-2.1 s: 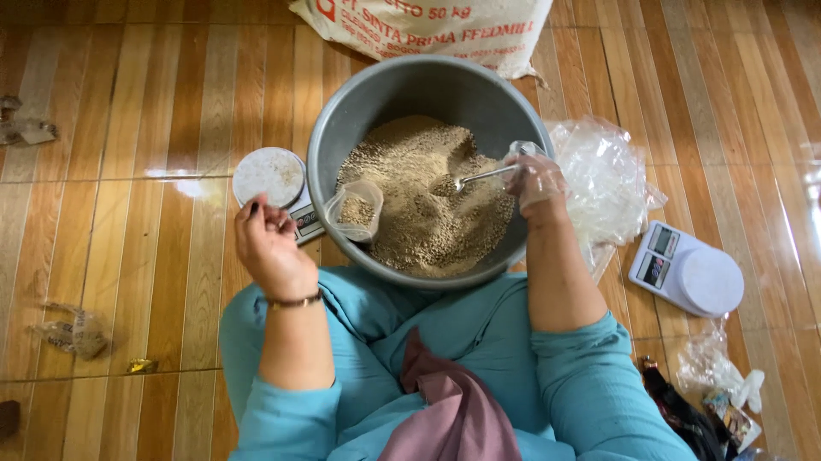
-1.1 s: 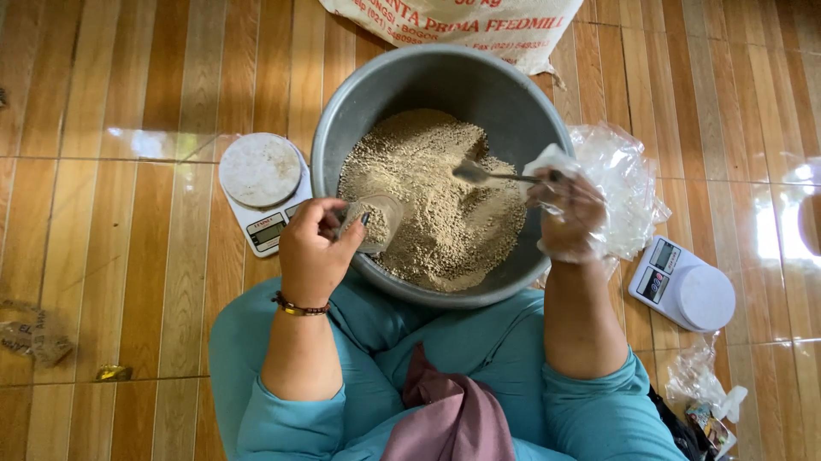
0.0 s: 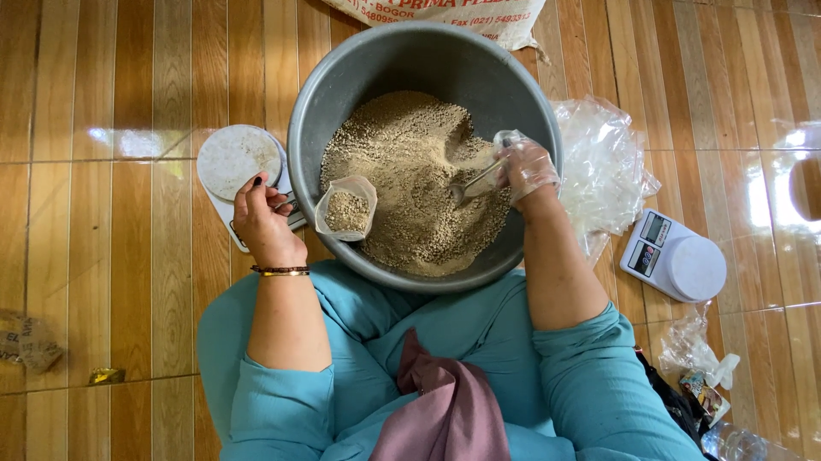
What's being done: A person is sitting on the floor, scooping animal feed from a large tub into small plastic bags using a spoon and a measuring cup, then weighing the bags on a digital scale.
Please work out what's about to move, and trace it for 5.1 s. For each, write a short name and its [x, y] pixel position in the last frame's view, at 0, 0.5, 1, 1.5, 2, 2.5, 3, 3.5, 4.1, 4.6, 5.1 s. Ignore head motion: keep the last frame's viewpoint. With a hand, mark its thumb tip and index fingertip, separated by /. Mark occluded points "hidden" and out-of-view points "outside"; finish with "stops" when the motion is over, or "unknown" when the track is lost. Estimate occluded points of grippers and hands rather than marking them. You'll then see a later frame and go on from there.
metal spoon: [478, 178] [470, 167] [399, 190] [486, 168] [482, 175] [477, 172] [426, 170] [496, 148] [474, 181] [472, 175] [434, 172]
right hand: [508, 145]/[497, 150] [529, 141]/[520, 143] [476, 195]/[451, 179] [528, 136]/[518, 143] [502, 147]/[494, 143] [526, 137]/[510, 142] [499, 148]/[483, 149] [546, 142]/[540, 141] [494, 153]/[489, 150] [521, 143]/[509, 146] [499, 146]/[485, 150]

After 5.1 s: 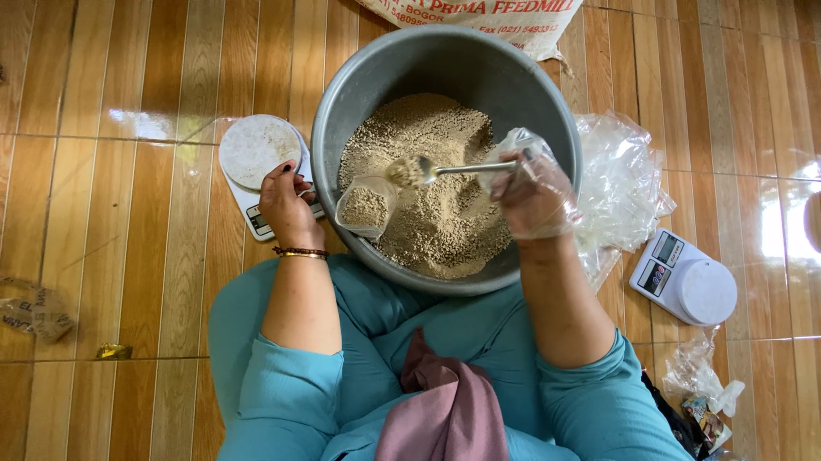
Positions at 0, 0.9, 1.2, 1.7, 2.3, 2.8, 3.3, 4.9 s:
metal spoon: [457, 169] [506, 174] [492, 183] [495, 178] [467, 168] [432, 187] [487, 185] [483, 184]
right hand: [525, 147]/[509, 151] [531, 152]/[536, 160] [512, 161]/[511, 170] [533, 148]/[527, 149] [534, 142]/[528, 141] [503, 209]/[481, 184] [507, 167]/[513, 175] [495, 155]/[503, 163]

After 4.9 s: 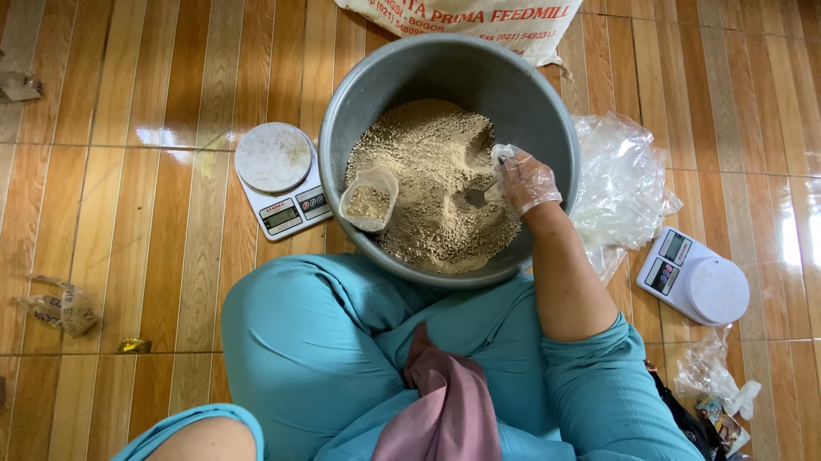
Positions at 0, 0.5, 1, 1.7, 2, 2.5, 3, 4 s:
metal spoon: [485, 190] [479, 191] [481, 188] [475, 175] [451, 170] [497, 147] [487, 189] [459, 168]
right hand: [495, 160]/[505, 168] [493, 165]/[502, 169] [507, 183]/[509, 180] [529, 150]/[520, 152] [508, 153]/[501, 146] [572, 218]/[551, 161] [507, 163]/[501, 169] [524, 156]/[514, 151]

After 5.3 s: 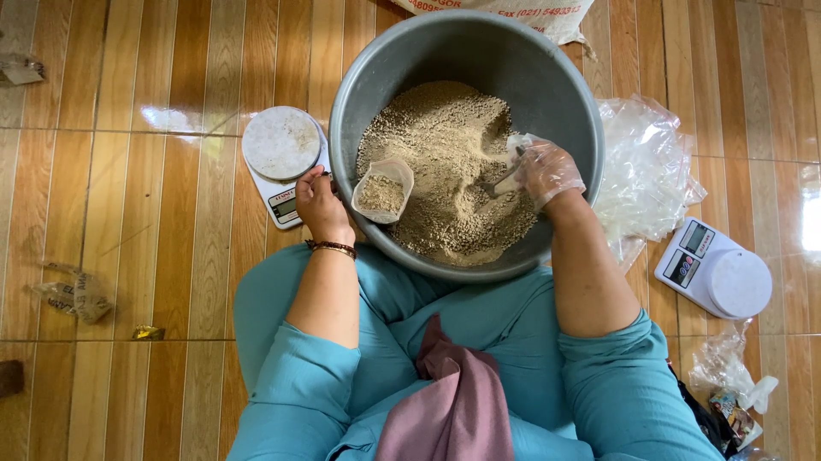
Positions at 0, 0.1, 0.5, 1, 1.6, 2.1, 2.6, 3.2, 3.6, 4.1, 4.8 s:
metal spoon: [502, 178] [504, 179] [509, 176] [495, 160] [436, 168] [490, 165] [492, 168] [499, 167] [494, 173] [482, 174] [479, 178]
small clear plastic bag of feed: [382, 192] [382, 192] [382, 192] [382, 192] [382, 192] [387, 200] [386, 180] [361, 147] [262, 129] [277, 143] [266, 147]
left hand: [326, 177]/[322, 165] [326, 176]/[322, 165] [326, 177]/[322, 166] [328, 178]/[325, 166] [338, 182]/[329, 169] [398, 222]/[380, 189] [395, 176]/[389, 187] [351, 127]/[340, 142] [254, 105]/[254, 114] [272, 140]/[268, 137] [256, 148]/[260, 154]
right hand: [524, 169]/[528, 164] [519, 142]/[518, 151] [542, 141]/[535, 148] [553, 135]/[543, 140] [540, 216]/[521, 170] [554, 170]/[537, 161] [543, 168]/[530, 166] [543, 169]/[529, 168] [541, 171]/[529, 169] [534, 173]/[525, 171] [524, 174]/[515, 172]

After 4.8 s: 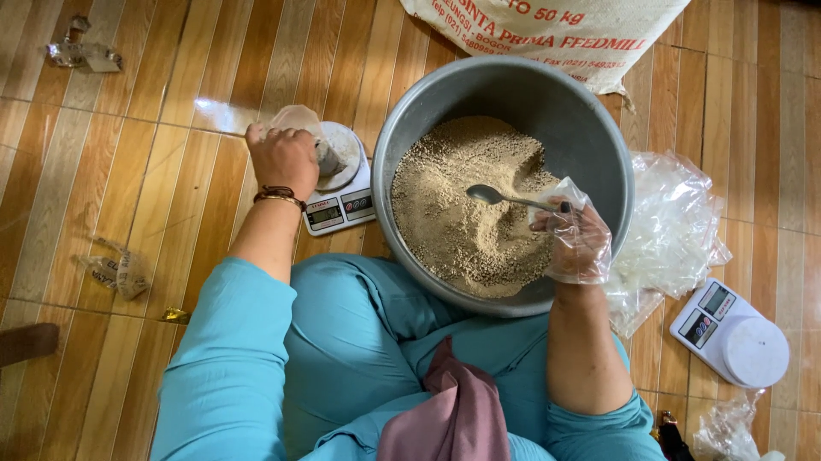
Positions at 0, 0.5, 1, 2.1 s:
small clear plastic bag of feed: [316, 146] [318, 164] [310, 150] [321, 143]
left hand: [308, 146]/[309, 152] [317, 156]/[314, 172] [302, 132]/[295, 143] [314, 145]/[314, 146]

